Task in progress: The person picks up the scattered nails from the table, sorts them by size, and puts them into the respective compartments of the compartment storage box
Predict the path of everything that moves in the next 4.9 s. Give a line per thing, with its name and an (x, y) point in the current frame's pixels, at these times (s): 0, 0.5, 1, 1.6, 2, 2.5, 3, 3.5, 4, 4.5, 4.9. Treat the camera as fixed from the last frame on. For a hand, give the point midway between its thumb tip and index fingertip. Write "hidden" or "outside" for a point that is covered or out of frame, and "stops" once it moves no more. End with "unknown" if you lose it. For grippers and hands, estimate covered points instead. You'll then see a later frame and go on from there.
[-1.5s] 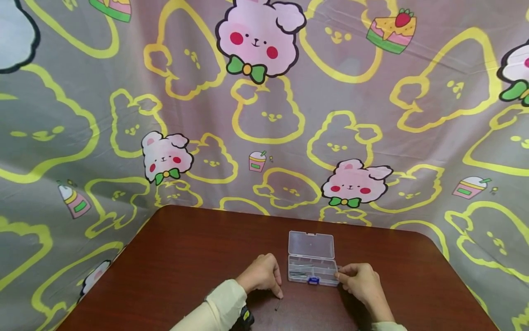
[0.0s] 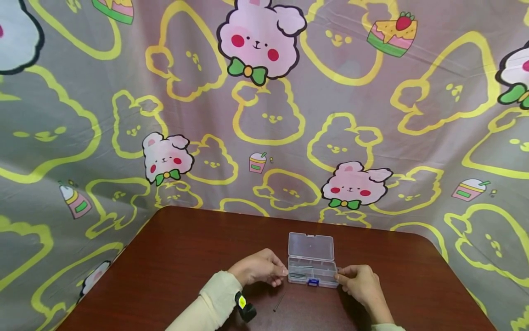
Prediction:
thin metal nail: (296, 273) (304, 267) (313, 265) (323, 263) (326, 269) (328, 275) hidden hidden hidden hidden hidden
left hand: (287, 278) (296, 272) (305, 270) (315, 269) (317, 273) (320, 278) (314, 280) (302, 285) (293, 295) (279, 308) (278, 314)

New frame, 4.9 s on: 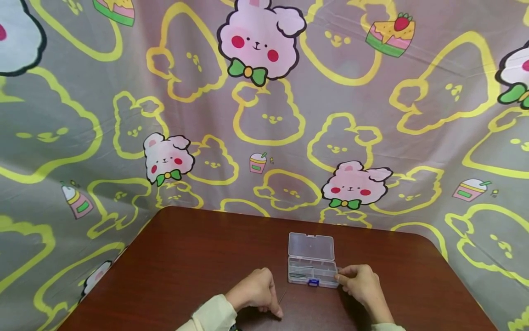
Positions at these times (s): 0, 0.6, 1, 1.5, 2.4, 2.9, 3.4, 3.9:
thin metal nail: (281, 303) (283, 302) (286, 300) (293, 284) (299, 265) (301, 260) (302, 260) (305, 266)
left hand: (278, 314) (273, 309) (275, 302) (283, 288) (290, 269) (292, 262) stops

